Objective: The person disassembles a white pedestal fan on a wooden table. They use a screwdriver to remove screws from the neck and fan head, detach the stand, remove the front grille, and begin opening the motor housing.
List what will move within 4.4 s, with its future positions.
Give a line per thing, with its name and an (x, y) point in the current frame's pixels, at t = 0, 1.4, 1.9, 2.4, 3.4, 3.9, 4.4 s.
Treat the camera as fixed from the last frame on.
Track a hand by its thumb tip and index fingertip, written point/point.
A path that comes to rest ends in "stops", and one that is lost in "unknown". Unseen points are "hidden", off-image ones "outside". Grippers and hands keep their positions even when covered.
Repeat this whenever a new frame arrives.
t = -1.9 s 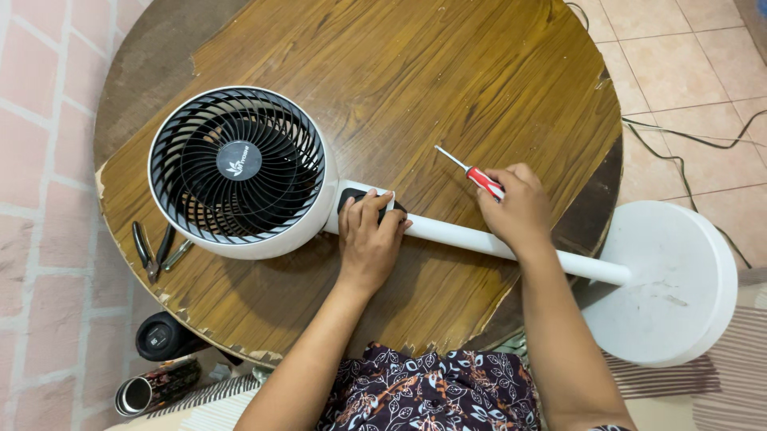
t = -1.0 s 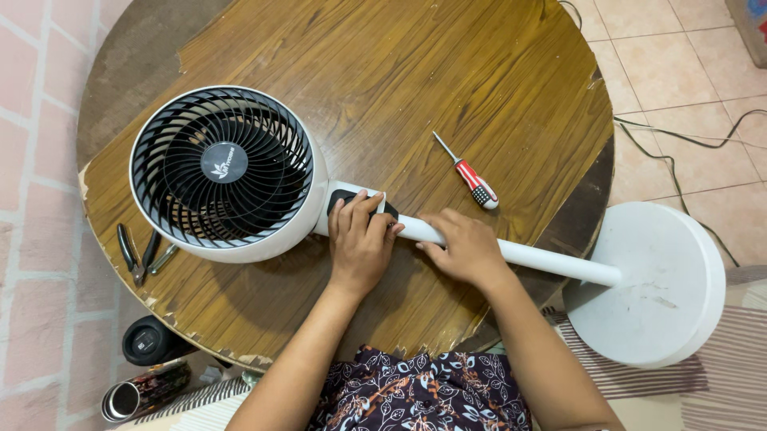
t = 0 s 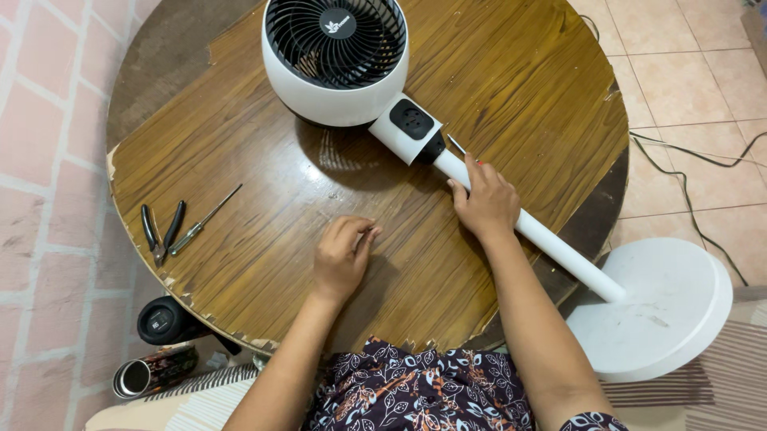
white fan head with black grille: (338, 54) (331, 45) (331, 45) (331, 45) (331, 45) (315, 68) (241, 140)
white fan stand with round base: (581, 268) (574, 253) (574, 253) (574, 253) (574, 253) (572, 279) (564, 299)
small metal screw: hidden (264, 234) (221, 182) (220, 184) (220, 184) (220, 184) hidden
left hand: (375, 229)/(368, 224) (257, 231)/(237, 201) (227, 224)/(220, 218) (230, 221)/(226, 218) (319, 238)/(314, 233) (376, 227)/(363, 205) (363, 209)/(364, 206)
right hand: (451, 184)/(470, 155) (263, 233)/(261, 225) (220, 183)/(221, 180) (226, 182)/(224, 173) (420, 187)/(423, 169) (421, 186)/(436, 161) (391, 229)/(401, 197)

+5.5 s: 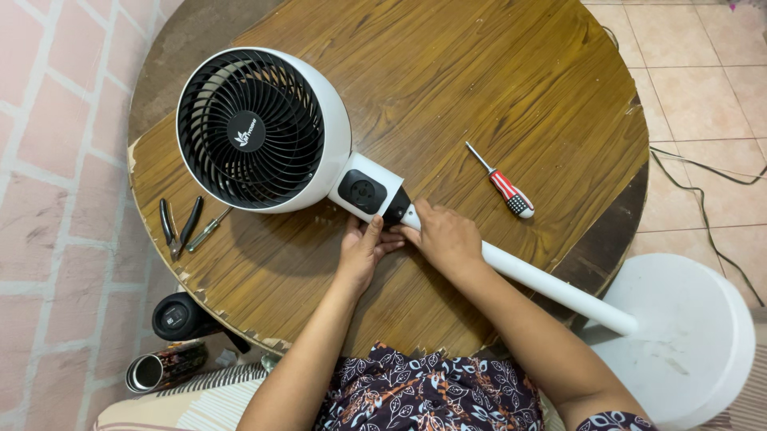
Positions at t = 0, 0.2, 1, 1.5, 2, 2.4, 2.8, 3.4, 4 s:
white fan stand with round base: (587, 305) (610, 303) (642, 191) (579, 125) (519, 102) (495, 117) (489, 116) (546, 59) (543, 63)
left hand: (377, 217)/(376, 206) (376, 217)/(376, 207) (378, 216)/(348, 203) (404, 241)/(393, 229) (398, 248)/(390, 226) (326, 243)/(328, 226) (285, 227)/(310, 186) (479, 198)/(470, 158) (473, 182)/(471, 151)
right hand: (398, 229)/(423, 213) (411, 236)/(431, 217) (451, 251)/(445, 241) (439, 243)/(430, 229) (416, 235)/(411, 206) (458, 144)/(481, 119) (491, 119)/(513, 95) (527, 74)/(551, 57) (506, 107)/(537, 82)

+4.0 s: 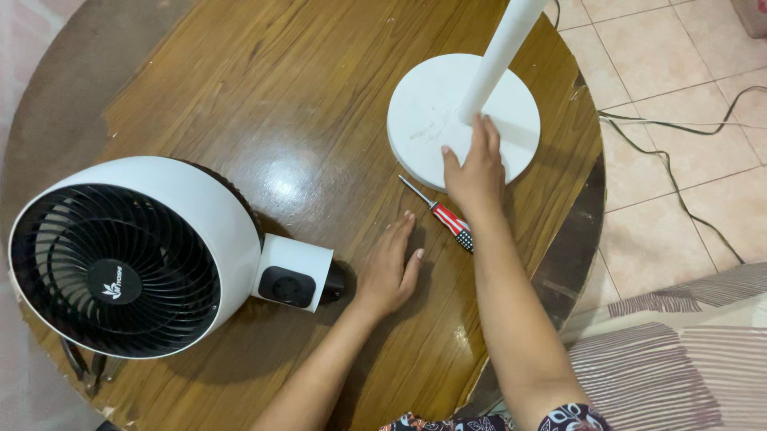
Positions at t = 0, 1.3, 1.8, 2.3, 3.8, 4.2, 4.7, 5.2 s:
white fan head with black grille: (137, 257) (137, 257) (137, 257) (137, 257) (230, 261) (234, 308) (226, 292) (234, 272)
screwdriver with red flag-pattern handle: (445, 215) (445, 215) (446, 236) (428, 270) (453, 259) (433, 262) (432, 253) (398, 190)
left hand: (419, 252)/(410, 215) (406, 270)/(402, 233) (376, 335)/(371, 300) (246, 339)/(225, 324) (318, 315)/(327, 283) (326, 372)/(332, 358) (256, 315)/(162, 296) (231, 315)/(114, 283)
right hand: (445, 149)/(477, 114) (396, 206)/(446, 139) (403, 217)/(433, 185) (381, 272)/(396, 237) (421, 240)/(426, 232) (401, 253)/(396, 234) (413, 254)/(406, 240) (390, 189)/(387, 172)

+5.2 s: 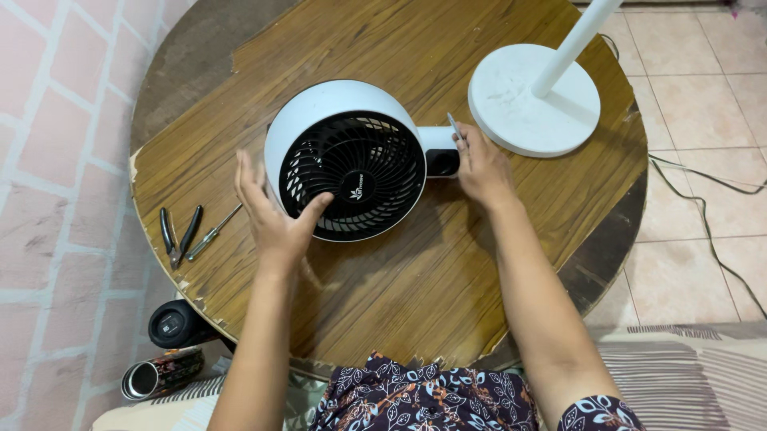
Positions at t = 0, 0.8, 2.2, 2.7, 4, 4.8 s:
white fan head with black grille: (345, 160) (379, 120) (376, 155) (368, 153) stops
screwdriver with red flag-pattern handle: (464, 144) hidden (444, 242) (462, 221) (456, 251) (456, 251)
left hand: (329, 202)/(247, 159) (381, 202)/(322, 158) (393, 223)/(310, 174) (391, 212)/(305, 170) (392, 217)/(304, 171) (397, 220)/(311, 174)
right hand: (459, 140)/(457, 128) (400, 239)/(431, 231) (417, 224)/(427, 198) (449, 207)/(437, 199) (466, 268)/(450, 236) (464, 271)/(448, 237)

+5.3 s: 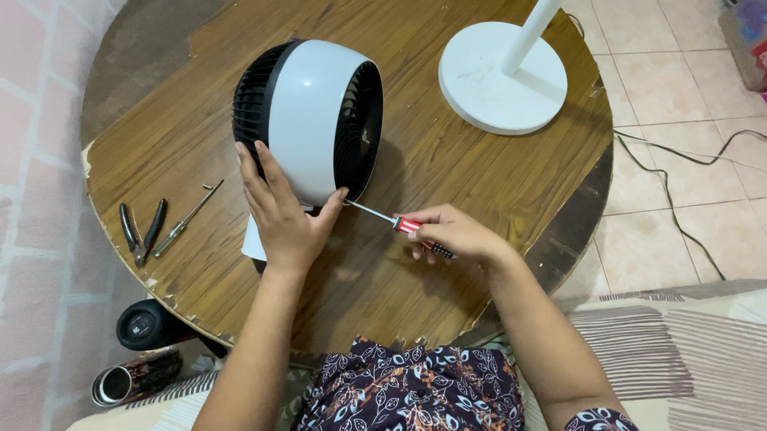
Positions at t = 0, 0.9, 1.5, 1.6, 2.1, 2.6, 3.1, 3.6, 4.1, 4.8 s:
right hand: (408, 234)/(386, 220) (419, 235)/(394, 220) (417, 245)/(403, 210) (412, 245)/(401, 207) (413, 239)/(401, 209) (422, 223)/(405, 227) (418, 236)/(412, 213) (425, 238)/(410, 213) (429, 228)/(409, 223) (426, 228)/(412, 220)

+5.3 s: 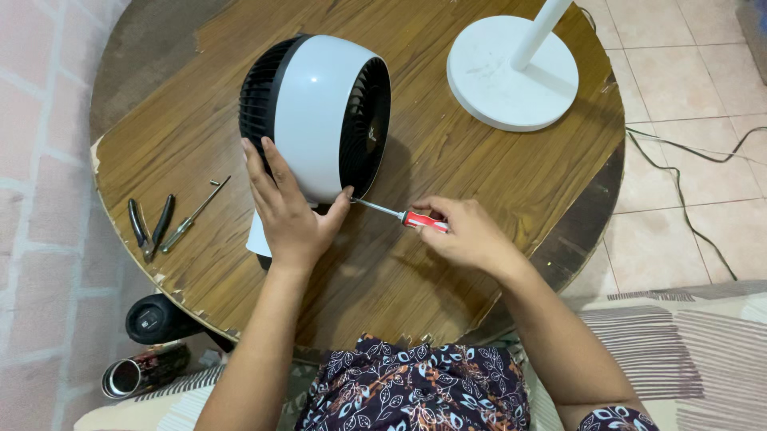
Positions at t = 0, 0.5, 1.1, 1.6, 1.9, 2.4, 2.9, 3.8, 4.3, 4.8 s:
right hand: (423, 228)/(415, 205) (433, 234)/(420, 208) (432, 235)/(420, 207) (437, 235)/(423, 212) (431, 225)/(419, 204) (426, 239)/(418, 207) (428, 244)/(418, 219) (434, 224)/(416, 220) (427, 239)/(420, 213) (425, 240)/(419, 214)

